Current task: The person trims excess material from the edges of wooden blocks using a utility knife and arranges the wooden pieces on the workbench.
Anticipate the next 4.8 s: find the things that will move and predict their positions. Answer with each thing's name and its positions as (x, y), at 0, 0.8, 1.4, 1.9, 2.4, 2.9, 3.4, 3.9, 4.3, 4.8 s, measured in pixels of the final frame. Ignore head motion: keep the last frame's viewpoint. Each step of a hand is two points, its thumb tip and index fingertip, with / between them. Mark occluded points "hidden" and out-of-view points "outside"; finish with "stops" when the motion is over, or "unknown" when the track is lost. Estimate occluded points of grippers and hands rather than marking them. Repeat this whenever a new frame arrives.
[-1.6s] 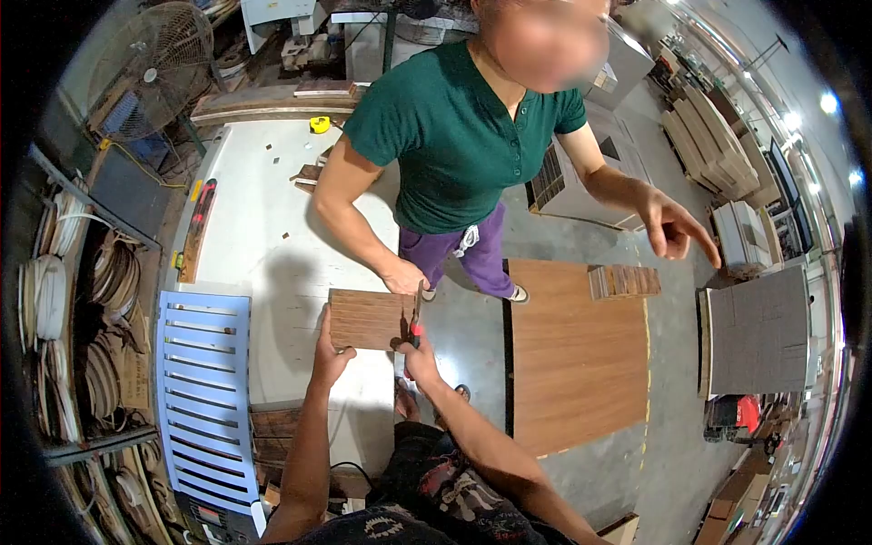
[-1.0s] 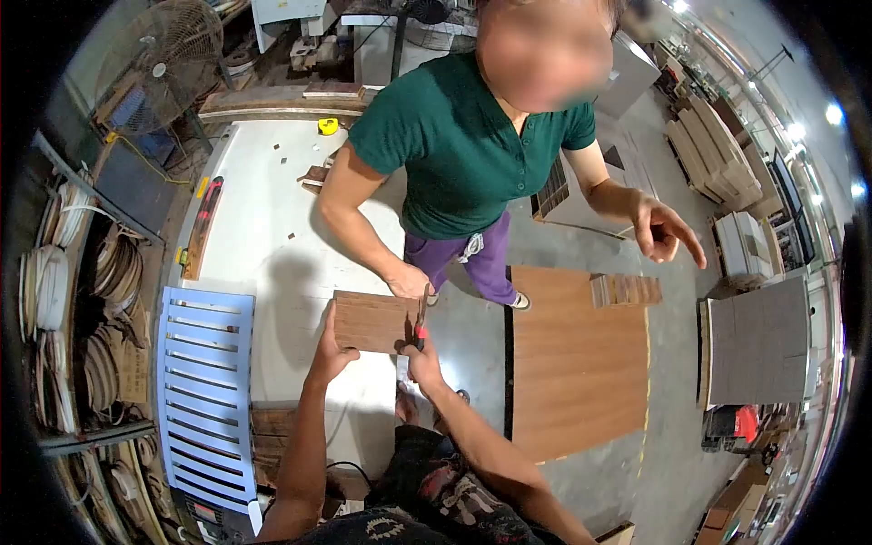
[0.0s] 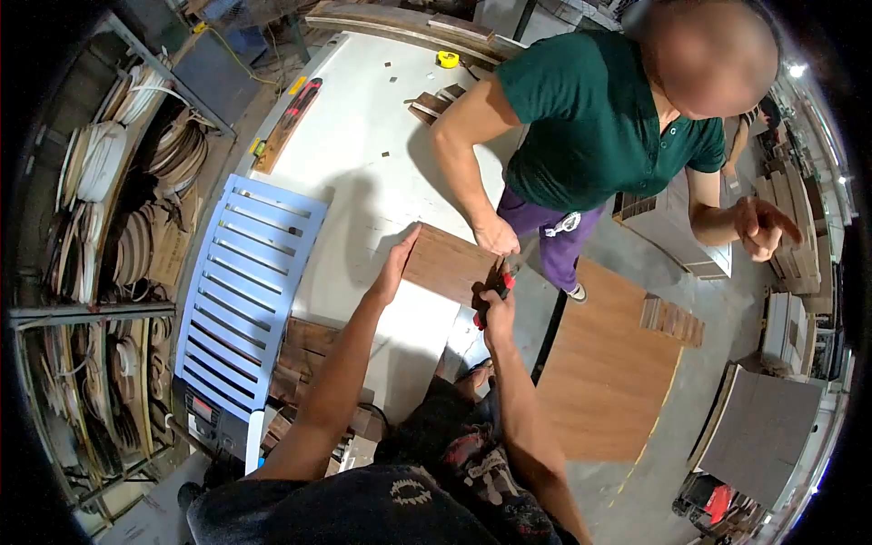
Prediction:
stack of wooden boards: (448, 267) (451, 266) (465, 272) (458, 267) (467, 272) (487, 265) (471, 257) (471, 260) (470, 260) (458, 261)
red and black utility knife: (500, 290) (498, 292) (527, 363) (528, 463) hidden hidden hidden (531, 454) (526, 426) (492, 377)
left hand: (404, 240)/(419, 227) (403, 240)/(419, 228) (475, 253)/(486, 220) (459, 322)/(490, 253) (463, 305)/(494, 251) (472, 289)/(492, 241) (474, 291)/(495, 236) (474, 297)/(496, 236) (464, 293)/(489, 235) (459, 299)/(485, 235)
right hand: (483, 291)/(485, 274) (478, 298)/(480, 286) (511, 362)/(513, 349) (523, 457)/(516, 461) (518, 442)/(516, 445) (518, 449)/(520, 450) (523, 455)/(526, 454) (525, 462)/(532, 460) (522, 421)/(530, 416) (500, 383)/(495, 373)

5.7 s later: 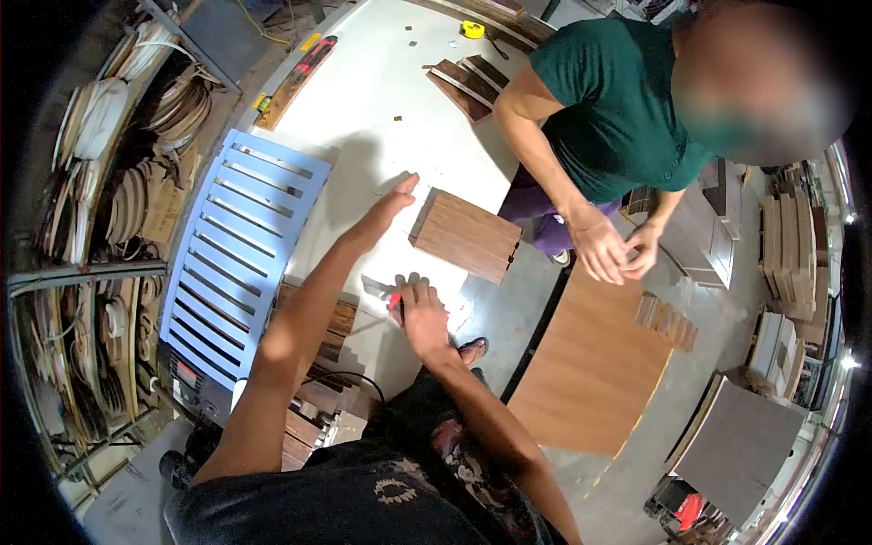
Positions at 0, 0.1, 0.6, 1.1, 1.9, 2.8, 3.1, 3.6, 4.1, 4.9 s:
stack of wooden boards: (467, 236) (467, 236) (469, 236) (469, 234) (470, 236) (478, 240) (477, 237) (477, 234) (487, 220) (491, 219)
red and black utility knife: (396, 301) (399, 290) (424, 279) (424, 279) (424, 279) (423, 287) (435, 341) (496, 352) (519, 317) (512, 302)
left hand: (407, 196)/(412, 176) (414, 201)/(420, 186) (423, 214)/(431, 197) (425, 216)/(433, 198) (419, 210)/(430, 197) (472, 279)/(507, 217) (474, 279)/(501, 215) (481, 276)/(500, 212) (487, 268)/(505, 204) (486, 265)/(505, 202)
right hand: (402, 306)/(404, 285) (405, 300)/(415, 273) (529, 247)/(520, 235) (527, 246)/(522, 233) (537, 253)/(522, 237) (418, 287)/(424, 276) (440, 345)/(445, 334) (515, 336)/(490, 324) (509, 288)/(519, 277) (504, 278)/(512, 273)

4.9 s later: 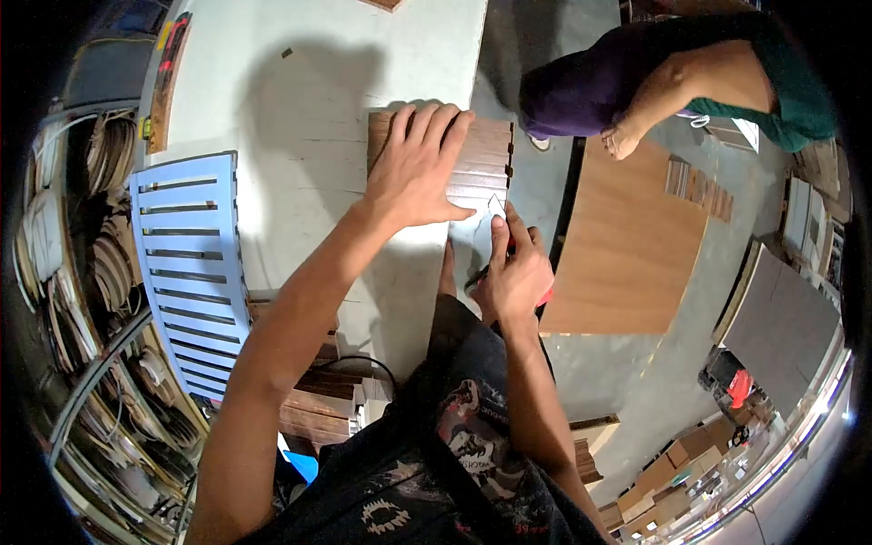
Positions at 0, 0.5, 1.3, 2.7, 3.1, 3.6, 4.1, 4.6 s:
red and black utility knife: (518, 251) (517, 245) (519, 238) (522, 244) (519, 230) (523, 218) (527, 176) (532, 171)
right hand: (498, 221)/(509, 205) (501, 212)/(511, 197) (498, 209)/(517, 194) (505, 219)/(517, 201) (505, 201)/(514, 189) (508, 186)/(515, 175) (512, 142)/(517, 141) (513, 133)/(516, 131)

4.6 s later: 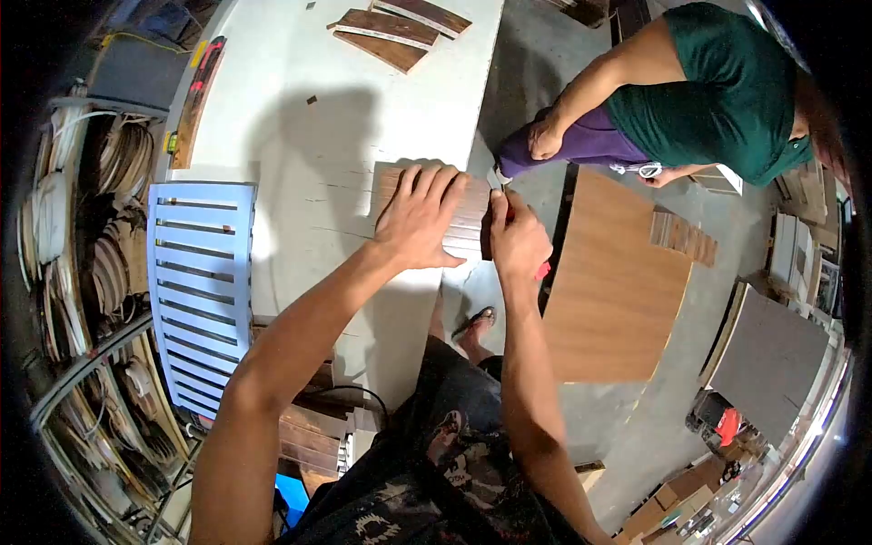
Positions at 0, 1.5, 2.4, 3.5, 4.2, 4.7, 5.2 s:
stack of wooden boards: (436, 213) (478, 208) (436, 179) (442, 187) stops
red and black utility knife: (516, 226) (535, 250) (552, 243) (510, 248) (509, 231) (509, 213) (509, 206)
left hand: (459, 253)/(462, 176) (493, 237)/(493, 148) (457, 220)/(471, 132) (460, 219)/(452, 145) stops
right hand: (501, 193)/(505, 191) (510, 214)/(509, 222) (546, 180)/(518, 214) (496, 230)/(501, 216) (496, 214)/(502, 202) (496, 193)/(501, 185) (496, 187)/(500, 183)

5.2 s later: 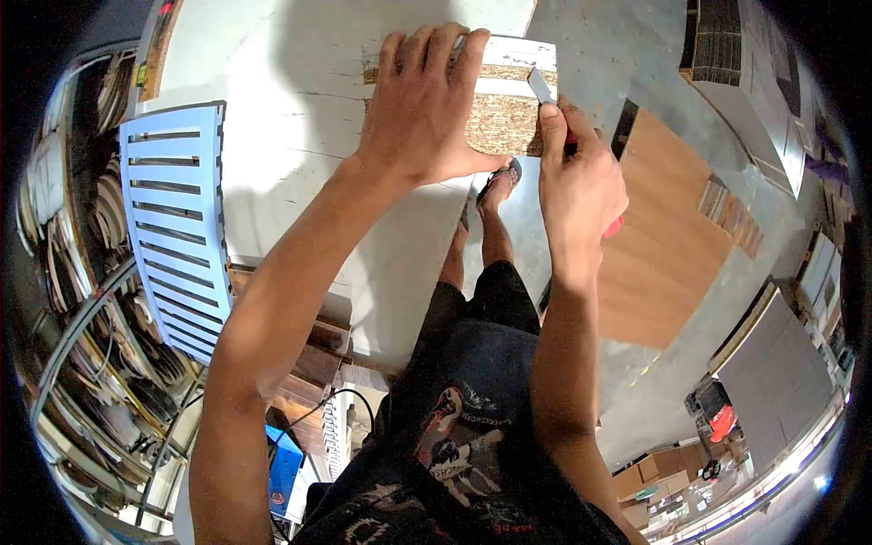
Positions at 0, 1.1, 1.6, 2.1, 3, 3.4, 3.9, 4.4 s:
stack of wooden boards: (467, 95) (470, 99) (469, 98) (468, 99) (475, 95) (500, 93) (724, 322) (761, 380)
red and black utility knife: (570, 143) (573, 145) (578, 135) (578, 112) (595, 64) (637, 259) (734, 304) hidden
left hand: (496, 149)/(489, 37) (493, 151)/(493, 39) (493, 150)/(494, 38) (493, 149)/(491, 37) (501, 154)/(493, 36) (460, 153)/(486, 30) (703, 346)/(759, 290) (763, 392)/(765, 413)
right hand: (555, 111)/(559, 106) (557, 111)/(563, 105) (560, 100)/(568, 95) (559, 75)/(565, 81) (566, 46)/(567, 59) (625, 246)/(618, 245) (737, 305)/(730, 290) (753, 377)/(753, 351)

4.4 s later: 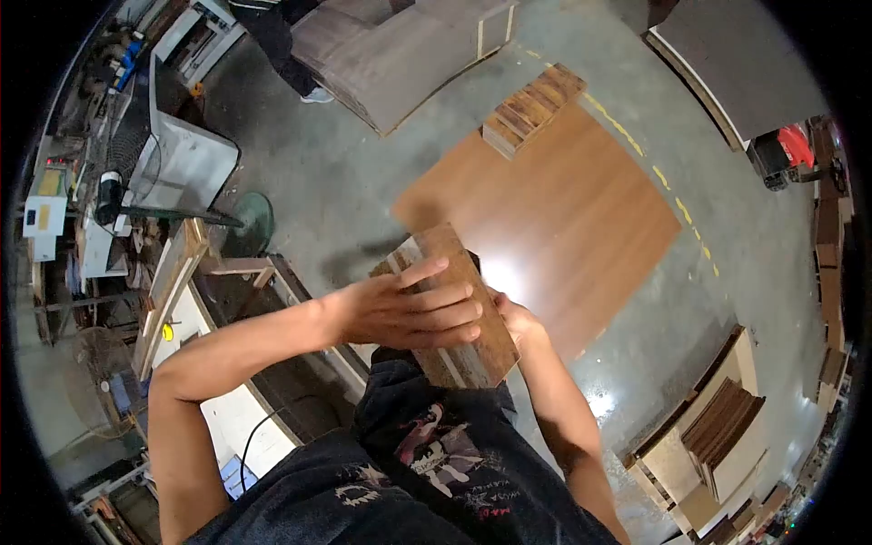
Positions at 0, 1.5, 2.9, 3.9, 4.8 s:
stack of wooden boards: (447, 307) (488, 154) (491, 150) (498, 135) (499, 136)
left hand: (436, 327)/(474, 327) (484, 143)/(488, 149) (480, 136)/(472, 139) (486, 124)/(481, 124) (493, 109)/(487, 118)
right hand: (485, 292)/(449, 285) (500, 160)/(501, 164) (507, 161)/(510, 170) (512, 145)/(514, 148) (520, 143)/(519, 144)

